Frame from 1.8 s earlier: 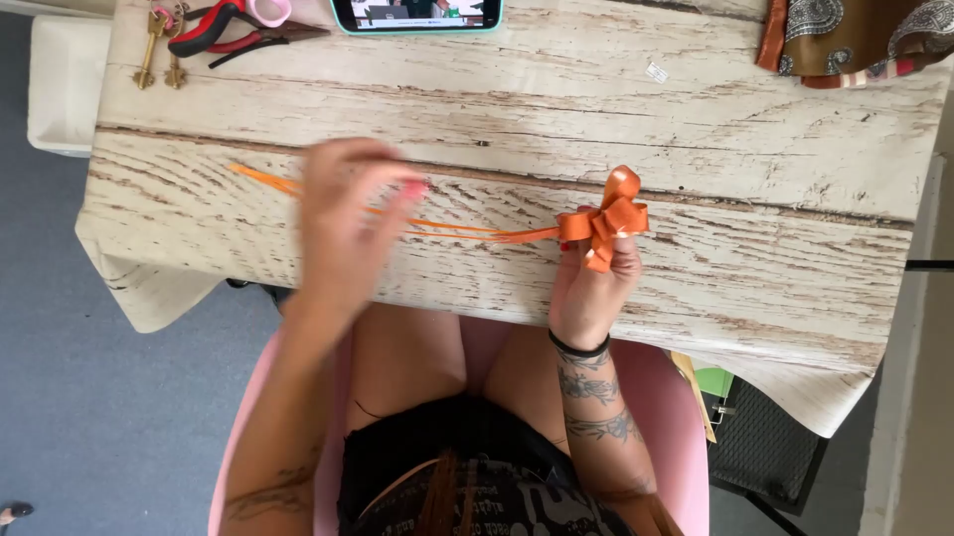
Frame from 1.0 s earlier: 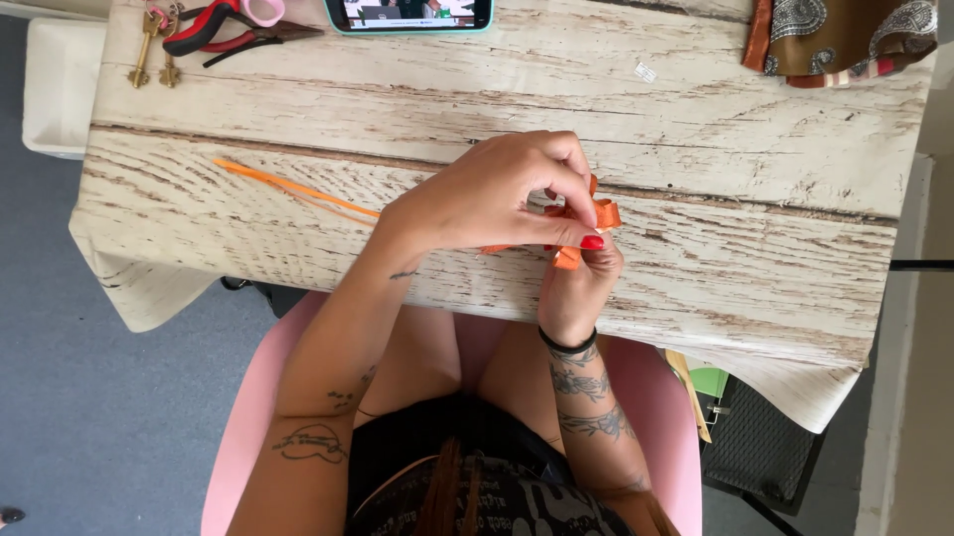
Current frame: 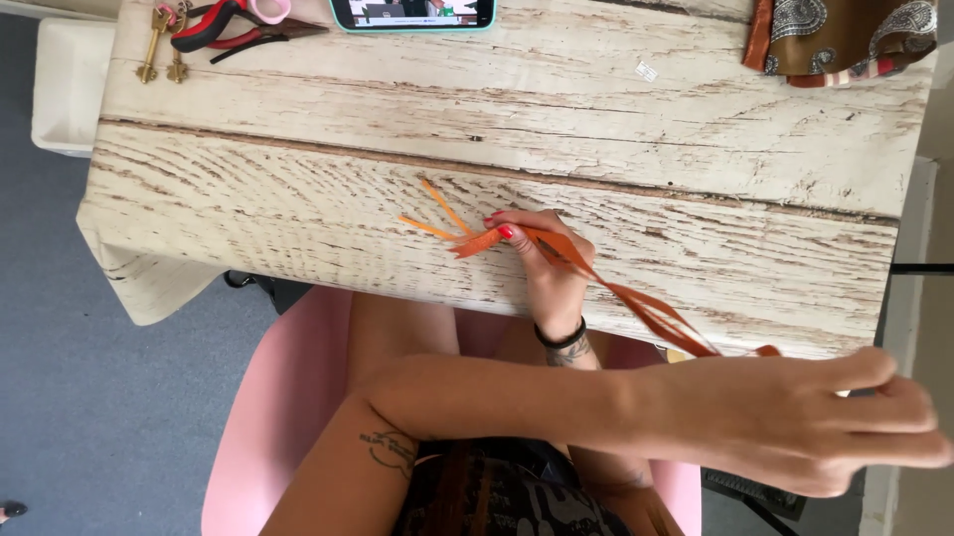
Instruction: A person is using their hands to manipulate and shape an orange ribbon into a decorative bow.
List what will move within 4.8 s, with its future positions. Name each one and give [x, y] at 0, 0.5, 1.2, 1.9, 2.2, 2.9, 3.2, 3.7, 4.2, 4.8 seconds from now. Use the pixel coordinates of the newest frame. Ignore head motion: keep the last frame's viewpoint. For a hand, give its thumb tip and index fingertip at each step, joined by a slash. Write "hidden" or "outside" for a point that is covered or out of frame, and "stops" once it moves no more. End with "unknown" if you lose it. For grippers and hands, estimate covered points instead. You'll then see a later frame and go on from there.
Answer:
orange ribbon pull bow: [596, 277] [638, 267] [609, 217] [581, 222] [580, 224] [595, 256] [639, 272] [649, 243] [605, 214] [568, 217]
left hand: [852, 387]/[814, 414] [527, 239]/[510, 186] [306, 213]/[312, 225] [579, 228]/[569, 220] [601, 182]/[590, 181] [854, 322]/[807, 330] [572, 242]/[573, 201] [482, 268]/[487, 281] [295, 275]/[312, 287] [500, 199]/[507, 199]
right hand: [505, 224]/[500, 220] [547, 210]/[540, 203] [601, 213]/[605, 211] [554, 215]/[552, 206] [537, 217]/[541, 210] [514, 218]/[509, 214] [543, 218]/[543, 223] [558, 214]/[563, 226] [593, 213]/[596, 207] [553, 220]/[559, 207]

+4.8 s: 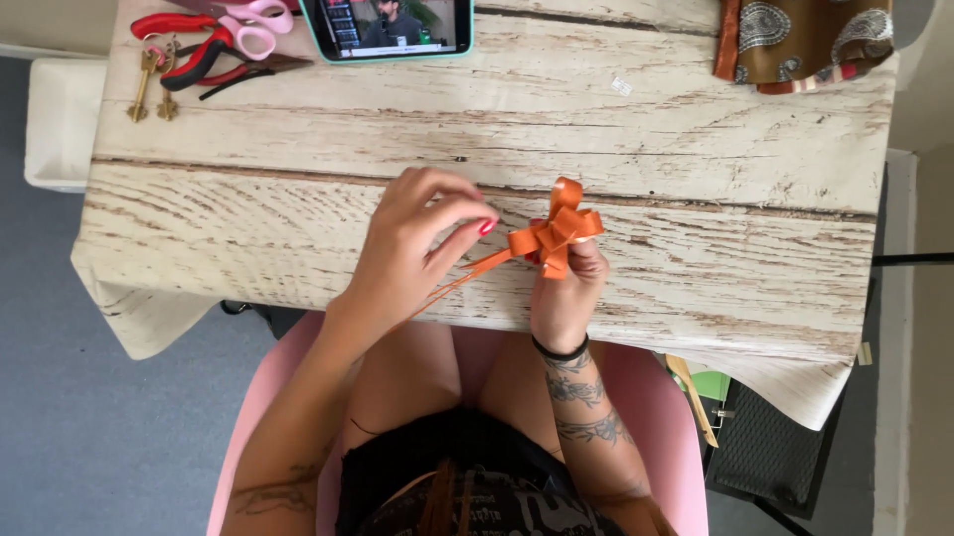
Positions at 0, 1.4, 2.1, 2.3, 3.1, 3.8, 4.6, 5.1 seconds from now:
orange ribbon pull bow: [555, 232] [559, 231] [635, 213] [620, 226] [563, 225] [555, 234] [560, 255] [634, 266]
left hand: [485, 221]/[491, 221] [720, 293]/[786, 266] [449, 291]/[438, 340] [390, 304]/[368, 354] [551, 238]/[556, 238] [587, 197]/[572, 194] [740, 403]/[742, 365] [496, 272]/[507, 304]
right hand: [541, 236]/[545, 223] [496, 239]/[492, 233] [571, 220]/[563, 217] [598, 222]/[595, 219] [538, 225]/[536, 225] [516, 238]/[518, 244] [509, 229]/[503, 226] [538, 225]/[532, 222]

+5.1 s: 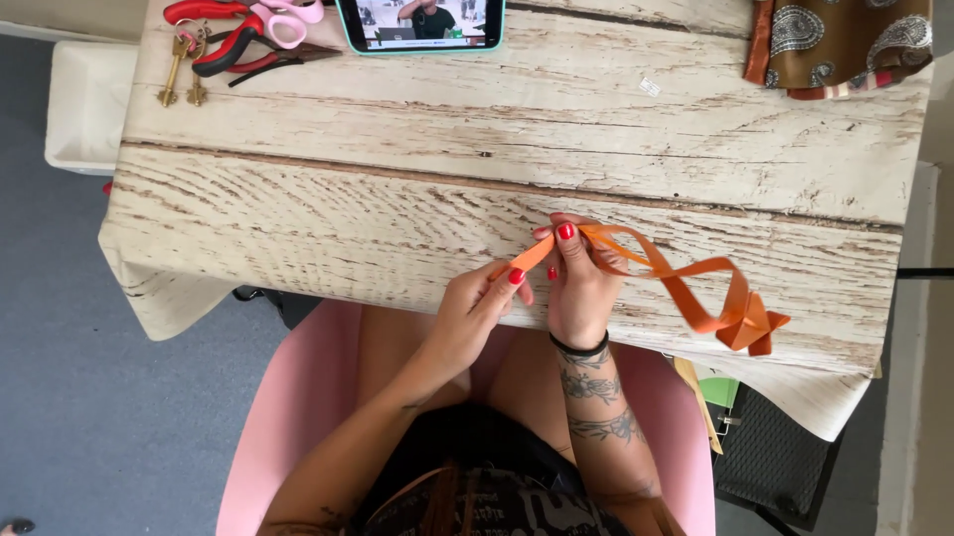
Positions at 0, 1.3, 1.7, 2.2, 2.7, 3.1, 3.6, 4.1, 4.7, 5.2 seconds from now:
orange ribbon pull bow: [659, 268] [554, 230] [561, 235] [555, 239] [589, 249] [645, 278] [632, 233] [585, 234] [578, 244] [597, 283]
left hand: [520, 269]/[528, 301] [529, 222]/[535, 216] [569, 233]/[562, 231] [749, 227]/[758, 232] [832, 384]/[821, 393] [528, 270]/[525, 230] [380, 297]/[393, 299] [381, 193]/[381, 189] [609, 204]/[595, 199] [798, 359]/[785, 359]
right hand: [562, 223]/[556, 220] [545, 232]/[545, 224] [536, 235]/[539, 229] [486, 242]/[489, 234] [521, 236]/[513, 231] [550, 226]/[545, 225] [608, 218]/[601, 211] [579, 232]/[577, 224] [550, 239]/[542, 250] [498, 241]/[490, 241]

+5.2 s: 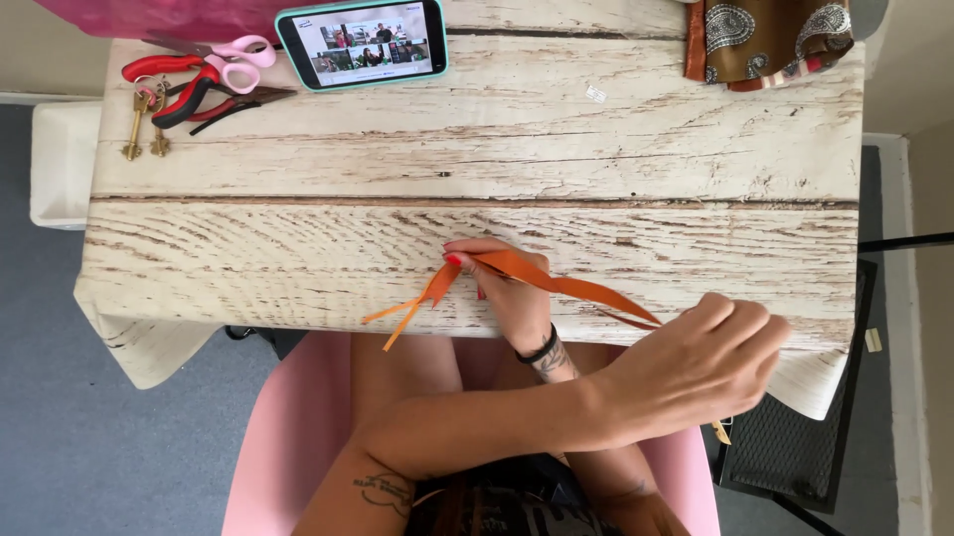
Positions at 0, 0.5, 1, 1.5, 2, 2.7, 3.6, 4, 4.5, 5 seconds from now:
orange ribbon pull bow: [559, 284] [532, 275] [594, 229] [572, 226] [539, 236] [597, 220] [607, 300] [598, 294] [599, 274] [512, 239]
left hand: [757, 338]/[745, 339] [503, 313]/[470, 249] [433, 316]/[440, 337] [257, 285]/[271, 324] [504, 220]/[511, 218] [632, 185]/[622, 177] [491, 276]/[471, 220] [442, 273]/[449, 318] [412, 279]/[420, 327] [435, 316]/[442, 256]
right hand: [461, 253]/[454, 254] [493, 239]/[491, 232] [528, 222]/[520, 230] [557, 228]/[552, 219] [529, 240]/[528, 226] [492, 250]/[492, 263] [509, 241]/[500, 236] [513, 238]/[503, 233] [526, 229]/[514, 231] [524, 239]/[512, 247]

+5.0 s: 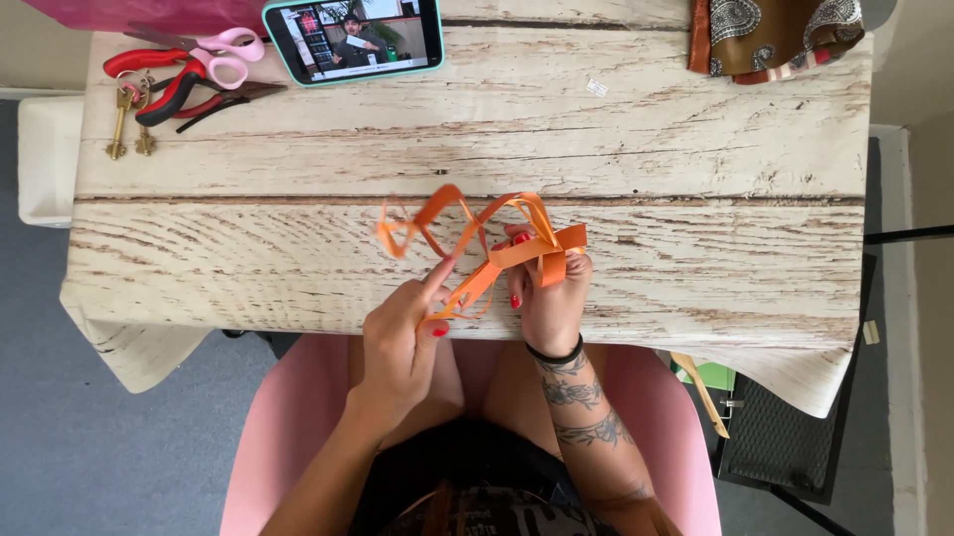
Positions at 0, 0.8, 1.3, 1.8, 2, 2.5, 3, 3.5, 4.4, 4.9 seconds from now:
orange ribbon pull bow: [514, 241] [580, 244] [599, 234] [544, 242] [556, 239] [541, 266] [574, 294] [613, 283] [591, 296] [592, 287]
left hand: [435, 321]/[442, 259] [380, 282]/[403, 289] [214, 279]/[242, 286] [471, 250]/[484, 242] [548, 249]/[547, 246] [742, 309]/[750, 315] [733, 455]/[720, 445] [467, 295]/[457, 251] [430, 290]/[409, 304] [424, 293]/[384, 320]
right hand: [526, 240]/[514, 249] [552, 231]/[543, 236] [585, 231]/[578, 220] [533, 246]/[524, 245] [527, 247]/[520, 244] [454, 256]/[451, 249] [484, 248]/[476, 244] [511, 234]/[500, 231] [487, 250]/[481, 247] [500, 246]/[494, 245]

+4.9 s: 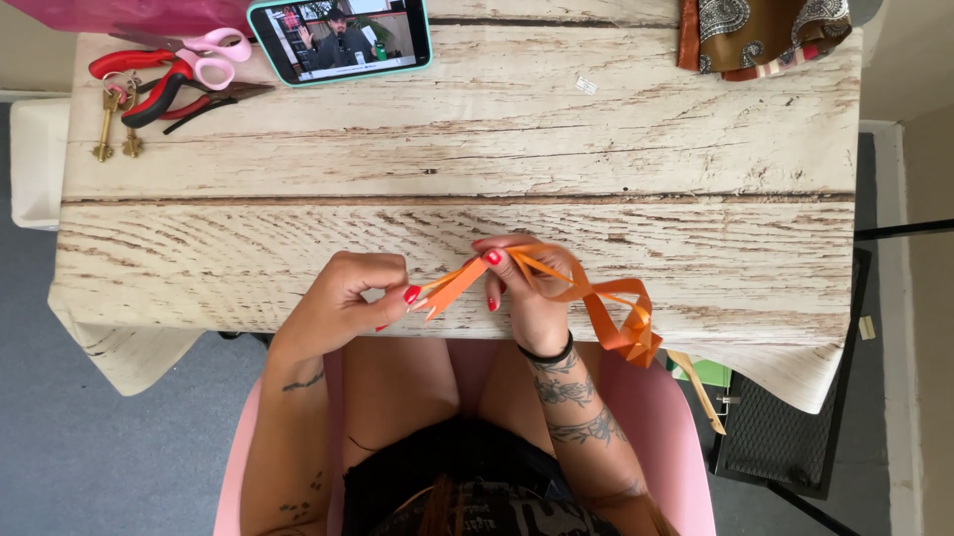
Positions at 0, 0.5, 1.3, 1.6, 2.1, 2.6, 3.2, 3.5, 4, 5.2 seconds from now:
orange ribbon pull bow: [581, 286] [571, 244] [521, 241] [515, 239] [548, 280] [543, 285] [588, 301] [598, 296] [578, 221] [476, 279]
left hand: [413, 294]/[374, 321] [308, 310]/[283, 341] [480, 280]/[484, 255] [516, 256]/[507, 249] [750, 315]/[755, 334] [778, 337]/[777, 365] [533, 362]/[514, 301] [454, 305]/[439, 330] [260, 317]/[261, 375] [535, 200]/[523, 202]
right hand: [490, 246]/[483, 245] [542, 232]/[529, 229] [501, 248]/[492, 244] [497, 250]/[495, 235] [465, 255]/[455, 254] [441, 263]/[433, 257] [493, 243]/[484, 238] [503, 236]/[488, 231] [559, 229]/[544, 225] [478, 262]/[470, 265]

